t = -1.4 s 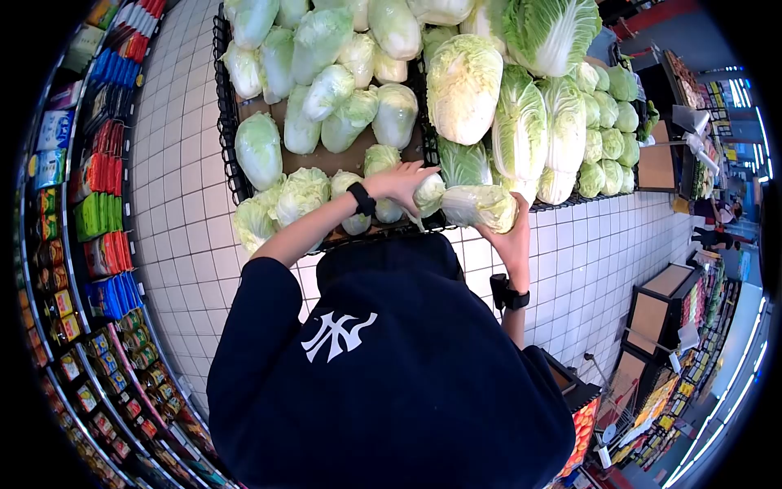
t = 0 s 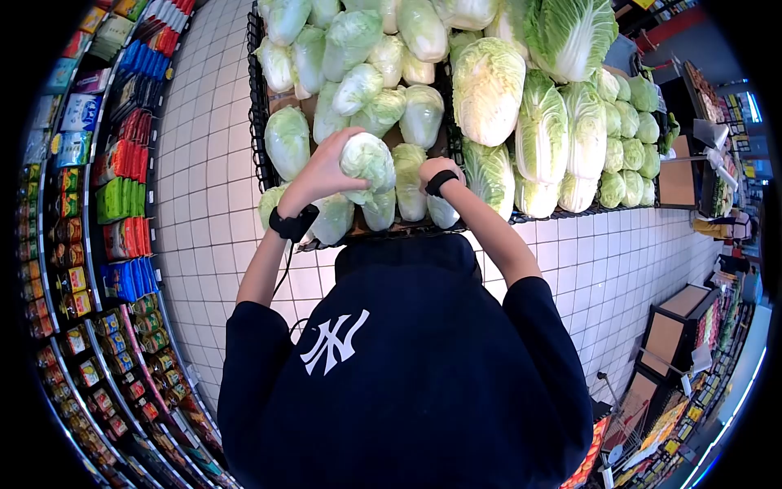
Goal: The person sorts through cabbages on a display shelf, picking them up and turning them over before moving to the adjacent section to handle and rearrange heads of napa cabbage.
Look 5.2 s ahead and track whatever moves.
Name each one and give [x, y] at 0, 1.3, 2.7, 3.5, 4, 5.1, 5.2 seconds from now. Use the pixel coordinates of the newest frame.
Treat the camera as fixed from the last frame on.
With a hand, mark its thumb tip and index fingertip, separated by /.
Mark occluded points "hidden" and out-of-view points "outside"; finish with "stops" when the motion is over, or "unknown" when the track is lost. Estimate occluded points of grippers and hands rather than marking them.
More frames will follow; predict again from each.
pale leafy napa cabbage: [367, 165] [348, 163] [366, 181] [372, 201] [367, 211] stops
left hand: [367, 179]/[365, 129] [346, 180]/[344, 128] [356, 197]/[368, 148] [373, 198]/[387, 158] [405, 183]/[429, 163] [407, 175]/[419, 176] [406, 175]/[418, 175]
right hand: [427, 187]/[435, 178] [394, 169]/[409, 156] [434, 191]/[436, 160] [440, 197]/[434, 167] [439, 198]/[436, 173] [427, 184]/[428, 173] [426, 185]/[427, 173]

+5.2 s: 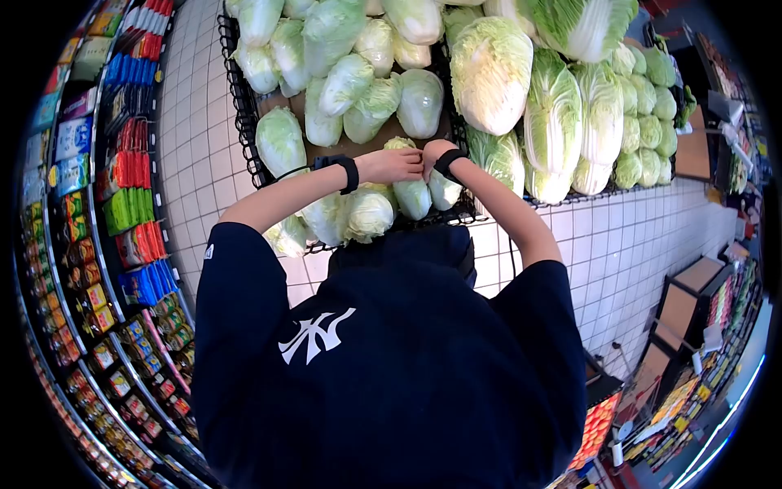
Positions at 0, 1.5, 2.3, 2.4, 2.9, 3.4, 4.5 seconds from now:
pale leafy napa cabbage: [369, 211] [374, 198] [382, 202] [382, 195] [443, 183] [446, 187] [448, 194]
left hand: [407, 172]/[420, 171] [373, 235]/[379, 190] [393, 194]/[384, 169] [391, 193]/[391, 164] [434, 192]/[459, 154] [422, 199]/[452, 147] [378, 139]/[360, 123]
right hand: [429, 177]/[431, 163] [406, 183]/[424, 138] [420, 187]/[421, 169] [407, 203]/[411, 173] [440, 202]/[454, 168] [436, 208]/[466, 170] [441, 211]/[476, 165]

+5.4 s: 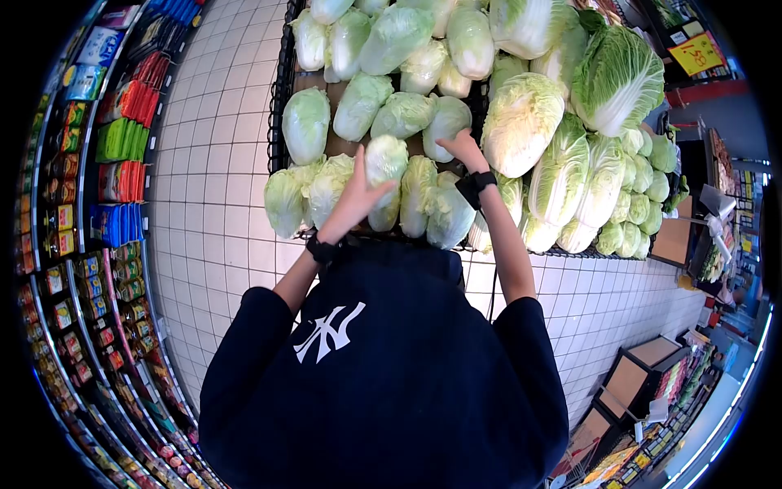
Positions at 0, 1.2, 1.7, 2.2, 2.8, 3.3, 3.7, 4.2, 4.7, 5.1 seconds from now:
small pale napa cabbage: [385, 163] [381, 198] [377, 205] stops
light green napa cabbage: [402, 116] [402, 116] [408, 117] [410, 115] [407, 130] [398, 131] [399, 131] [402, 140] stops
long pale green napa cabbage: [360, 106] [360, 106] [360, 106] [360, 106] [360, 106] [366, 102] [358, 113] [355, 124] [341, 129] [341, 129]
large loose-leaved napa cabbage: [396, 38] [396, 38] [396, 38] [396, 38] [396, 38] [396, 38] [396, 38] [388, 94] [378, 76] [370, 85]
left hand: [393, 170]/[361, 136] [387, 220]/[364, 186] [400, 146]/[389, 109] [412, 134]/[413, 96] [406, 136]/[397, 106] [387, 103]/[353, 74] [377, 108]/[340, 88] [374, 112]/[360, 86] [376, 95]/[371, 65] [365, 109]/[354, 90]
right hand: [435, 136]/[467, 126] [427, 132]/[477, 116] [430, 135]/[476, 118] [442, 132]/[458, 128] [401, 145]/[414, 123] [378, 133]/[427, 116] [385, 136]/[429, 115] [382, 127]/[427, 102] [374, 100]/[405, 65] [381, 92]/[392, 81]

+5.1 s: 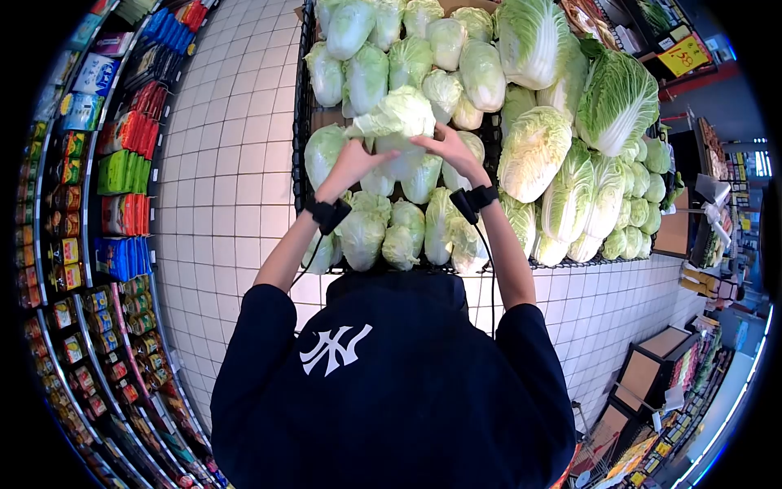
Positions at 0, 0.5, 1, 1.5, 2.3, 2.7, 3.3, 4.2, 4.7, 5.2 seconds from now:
large loose-leaved napa cabbage: [398, 126] [394, 157] stops
small white-green napa cabbage: [325, 75] [325, 75] [325, 75] [325, 75] [325, 76] [326, 84] [325, 83] [324, 88] stops
white-green wrapped napa cabbage: [349, 27] [349, 27] [349, 27] [349, 27] [349, 27] [349, 27] [349, 27] [343, 60] [348, 126] [337, 150]
left hand: [399, 152]/[383, 131] [392, 177]/[377, 168] [362, 176]/[356, 169] [341, 102]/[311, 90] [339, 85]/[315, 90] [341, 94]/[315, 99] [345, 90]/[315, 81] [353, 62]/[319, 47] [358, 133]/[320, 114] [351, 159]/[308, 135]
right hand: [415, 136]/[419, 122] [411, 160]/[415, 149] [417, 157]/[427, 140] [427, 118]/[453, 114] [417, 104]/[455, 98] [423, 104]/[456, 97] [427, 113]/[454, 100] [466, 86]/[507, 73] stops

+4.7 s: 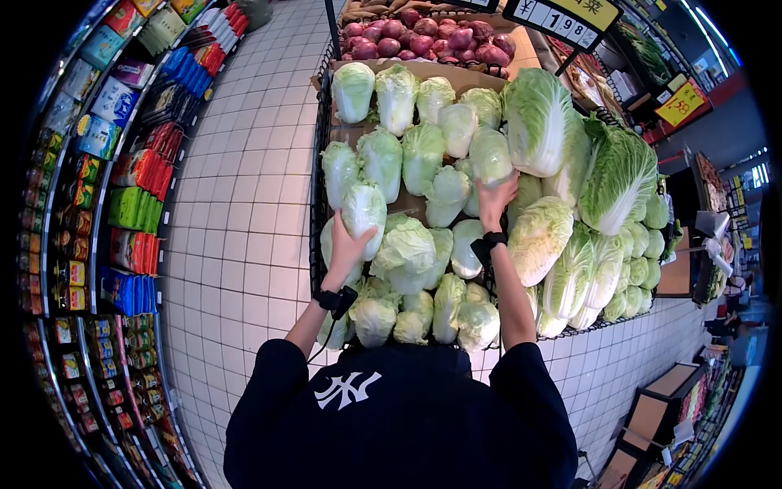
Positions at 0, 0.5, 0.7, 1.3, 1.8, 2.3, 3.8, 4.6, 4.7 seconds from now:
ruffled pale napa cabbage: [446, 196] [446, 196] [446, 196] [446, 196] [446, 196] [446, 196] [449, 193] [469, 208] [467, 209]
white-green wrapped napa cabbage: [364, 216] [353, 241] [359, 246] [356, 249] stops
left hand: [374, 228]/[337, 204] [367, 254]/[327, 227] [374, 262]/[333, 235] [376, 259]/[340, 227] [407, 216]/[389, 184] [436, 167]/[427, 137] [450, 151]/[426, 120] [449, 150]/[432, 114] [458, 145]/[439, 107]
right hand: [477, 176]/[516, 166] [477, 176]/[517, 167] [474, 177]/[515, 166] [477, 174]/[513, 164] [475, 175]/[513, 166] [462, 214]/[497, 196] [441, 206]/[473, 189] [460, 225]/[492, 203] [458, 226]/[489, 204]

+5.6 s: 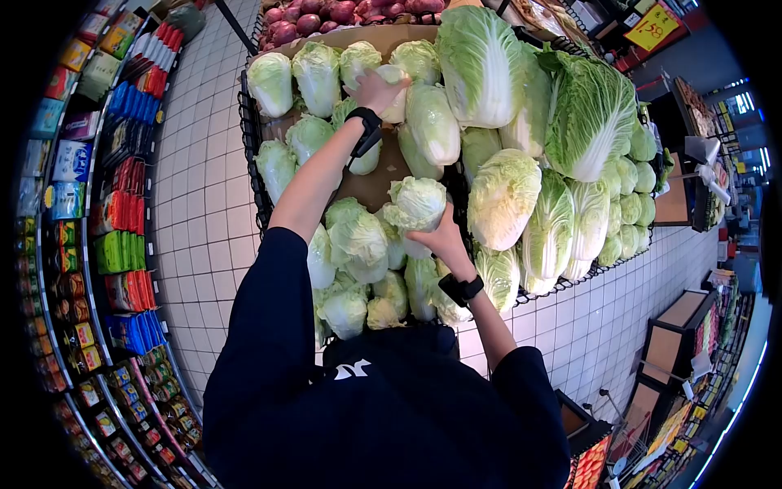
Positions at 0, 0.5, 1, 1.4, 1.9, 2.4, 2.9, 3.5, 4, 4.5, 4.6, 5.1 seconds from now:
ruffled pale napa cabbage: [415, 208] [413, 219] [414, 226] stops
green wrapped napa cabbage: [359, 141] [359, 141] [359, 141] [359, 141] [359, 141] [351, 135] [348, 134] [365, 151] [376, 160] [367, 168] stops
small white napa cabbage: [390, 93] [386, 88] [377, 80] [330, 71] [299, 112] [283, 151] [265, 202] [262, 221] [255, 224] [262, 224] [264, 225] [260, 231]
left hand: [411, 80]/[367, 68] [405, 80]/[361, 71] [396, 79]/[354, 67] [329, 60]/[298, 67] [279, 100]/[273, 100] [256, 140]/[261, 134] [230, 195]/[244, 182] [226, 218]/[240, 203] [221, 223]/[233, 208] [227, 224]/[240, 209] [228, 224]/[241, 209] [227, 229]/[237, 215]
right hand: [410, 229]/[440, 197] [406, 240]/[436, 207] [420, 158]/[465, 141] [379, 168]/[400, 140] [363, 155]/[380, 132] [349, 149]/[367, 126] [341, 141]/[359, 115] [358, 156]/[376, 130] [367, 164]/[379, 148] [324, 150]/[342, 144] [302, 152]/[325, 151] [295, 153]/[330, 123]

